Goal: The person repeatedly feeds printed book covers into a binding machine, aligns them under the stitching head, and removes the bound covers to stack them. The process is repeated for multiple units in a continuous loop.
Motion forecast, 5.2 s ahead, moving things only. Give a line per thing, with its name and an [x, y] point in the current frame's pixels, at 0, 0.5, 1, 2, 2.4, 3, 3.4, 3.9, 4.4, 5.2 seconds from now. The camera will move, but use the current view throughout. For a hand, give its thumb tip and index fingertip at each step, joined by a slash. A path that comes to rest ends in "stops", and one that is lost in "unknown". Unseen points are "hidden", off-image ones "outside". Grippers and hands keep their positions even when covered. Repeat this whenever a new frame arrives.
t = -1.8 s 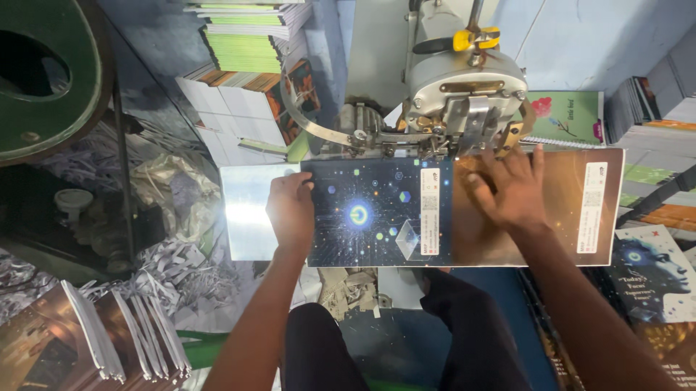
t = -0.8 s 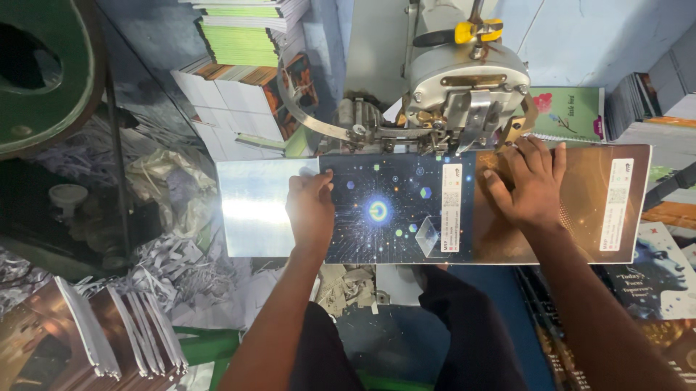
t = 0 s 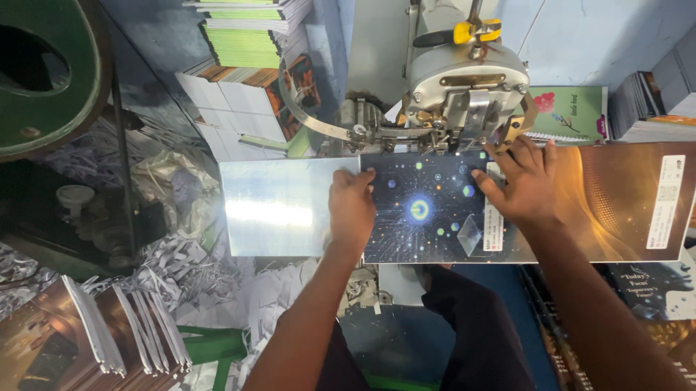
navy and brown printed booklet: [522, 206] [529, 206] [553, 204] [577, 201] [589, 201] [599, 205] [642, 206] outside outside outside
left hand: [365, 188]/[372, 172] [376, 188]/[385, 171] [396, 187]/[405, 170] [425, 185]/[436, 169] [428, 191]/[438, 168] [437, 199]/[448, 170] [451, 198]/[448, 168] [454, 203]/[449, 171] stops
right hand: [474, 177]/[488, 145] [488, 178]/[505, 149] [464, 181]/[469, 148] [495, 180]/[499, 148] [501, 181]/[506, 147] [609, 187]/[576, 140] [638, 186]/[628, 151] outside outside [679, 312]/outside

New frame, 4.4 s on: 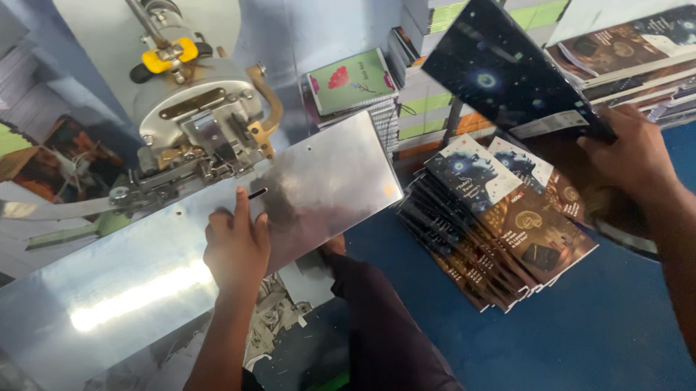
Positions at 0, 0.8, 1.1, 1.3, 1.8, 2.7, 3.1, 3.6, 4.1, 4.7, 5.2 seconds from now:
navy and brown printed booklet: [565, 136] [504, 215] [490, 217] [490, 217] [490, 217] [490, 217] [490, 217] [490, 217] [490, 217] hidden hidden
left hand: [265, 218]/[243, 192] [266, 220]/[243, 195] [267, 219]/[244, 194] [266, 219]/[245, 194] [255, 229]/[238, 199] [202, 250]/[200, 232] [162, 282]/[146, 262] outside outside outside outside
right hand: [578, 143]/[592, 127] [487, 208]/[504, 169] [485, 178]/[508, 135] [473, 157]/[497, 112] [397, 150]/[410, 100] [227, 239]/[209, 203] [211, 252]/[201, 208] [205, 256]/[194, 212] [202, 260]/[192, 215] stops

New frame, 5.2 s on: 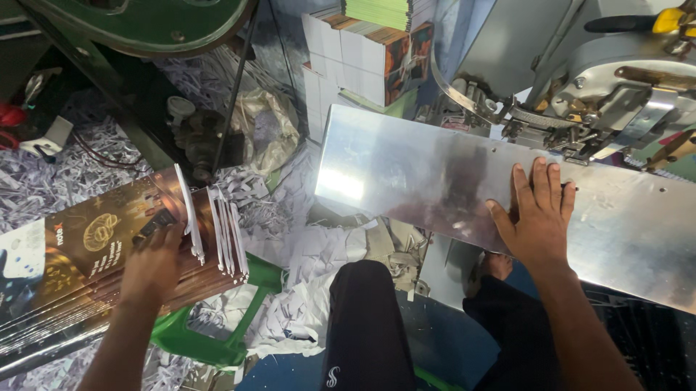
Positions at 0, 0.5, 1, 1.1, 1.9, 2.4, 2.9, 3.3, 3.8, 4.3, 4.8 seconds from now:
navy and brown printed booklet: [71, 250] [88, 258] [94, 265] [96, 271] [133, 264] [152, 264] [156, 263] [153, 262] [190, 240] [267, 195] [286, 159]
left hand: [174, 251]/[176, 221] [204, 261]/[206, 235] [232, 271]/[237, 246] [236, 272]/[241, 248] [232, 234]/[229, 226] [223, 207]/[218, 198] [219, 207]/[212, 200] [218, 207]/[209, 201] [210, 189]/[201, 187] [128, 140]/[137, 143] [57, 159]/[66, 133]
right hand: [489, 208]/[517, 169] [479, 205]/[510, 168] [301, 243]/[308, 217] [276, 240]/[290, 212] [285, 245]/[287, 227] [299, 244]/[294, 230] [301, 245]/[311, 224] [287, 253]/[284, 255] [344, 244]/[341, 247] [431, 235]/[420, 239] [464, 210]/[451, 215]

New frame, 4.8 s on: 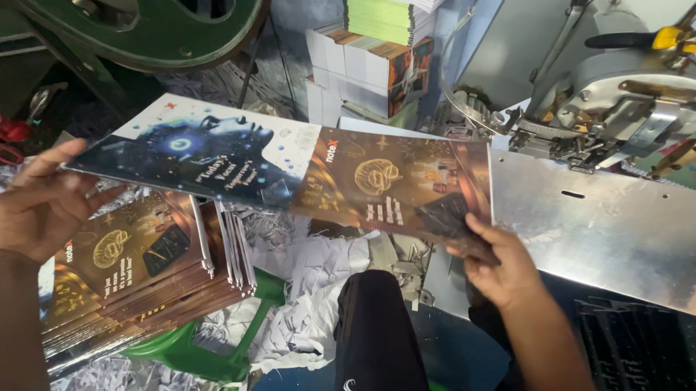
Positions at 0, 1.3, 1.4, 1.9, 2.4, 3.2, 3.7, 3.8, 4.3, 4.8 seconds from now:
navy and brown printed booklet: [304, 174] [270, 149] [272, 136] [294, 129] [327, 156] [393, 177] [425, 183] [428, 184] [435, 185] [435, 187]
left hand: [72, 176]/[80, 150] [38, 103]/[35, 91] [42, 86]/[37, 72] [115, 38]/[114, 25] [205, 89]/[204, 76] [283, 112]/[287, 94] [311, 115]/[317, 101] [312, 116]/[318, 102] [317, 117]/[322, 104] [318, 117]/[323, 100]
right hand: [475, 220]/[463, 225] [464, 201]/[451, 205] [465, 193]/[453, 195] [469, 168]/[459, 165] [473, 167]/[469, 181] [551, 181]/[547, 200] [591, 195]/[619, 200] [594, 193]/[629, 176] [602, 196]/[616, 164] [603, 199]/[616, 166]

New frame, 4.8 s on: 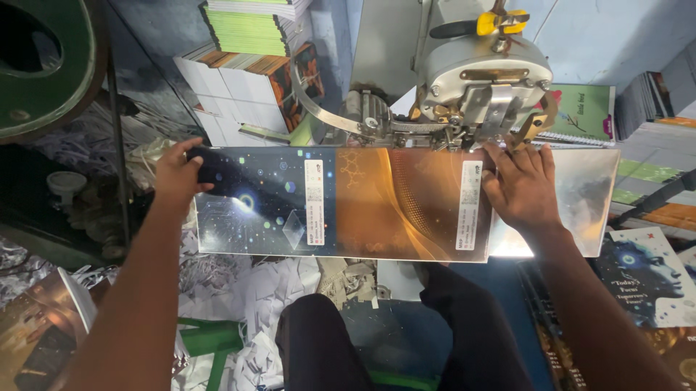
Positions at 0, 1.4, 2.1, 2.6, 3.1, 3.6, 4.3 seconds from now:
navy and brown printed booklet: [337, 203] [397, 205] [439, 204] [439, 203] [472, 203] [490, 206] [525, 206]
left hand: [201, 160]/[202, 140] [257, 162]/[249, 145] [295, 160]/[289, 144] [290, 165]/[282, 159] [316, 181]/[323, 168] [334, 180]/[341, 168] [367, 183]/[377, 167]
right hand: [487, 177]/[490, 143] [556, 177]/[561, 142] [598, 175]/[609, 147] [573, 160]/[601, 140] [493, 172]/[506, 141] [511, 173]/[529, 146] [476, 173]/[494, 142]

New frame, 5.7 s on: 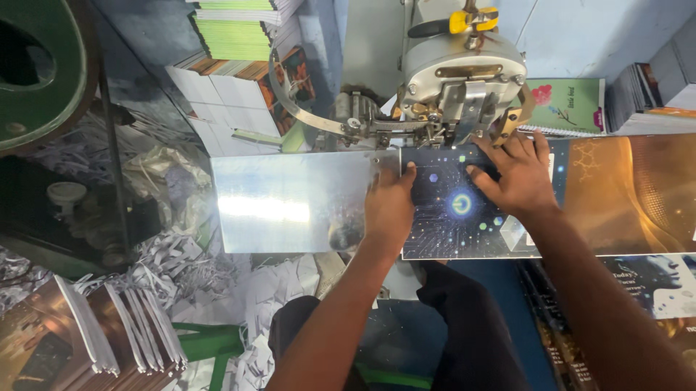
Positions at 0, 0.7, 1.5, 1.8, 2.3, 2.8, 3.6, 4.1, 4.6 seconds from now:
navy and brown printed booklet: [563, 199] [580, 195] [598, 196] [619, 196] outside outside outside outside outside
left hand: [402, 190]/[414, 164] [426, 185]/[435, 167] [437, 186]/[442, 163] [438, 189]/[444, 163] [442, 189]/[452, 163] [442, 194]/[449, 165] [442, 194]/[447, 165] [443, 196]/[435, 163] [442, 202]/[426, 158]
right hand: [471, 174]/[478, 137] [493, 172]/[503, 142] [598, 179]/[566, 132] [604, 176]/[590, 130] outside outside [668, 287]/outside [668, 226]/outside [562, 192]/[578, 153]

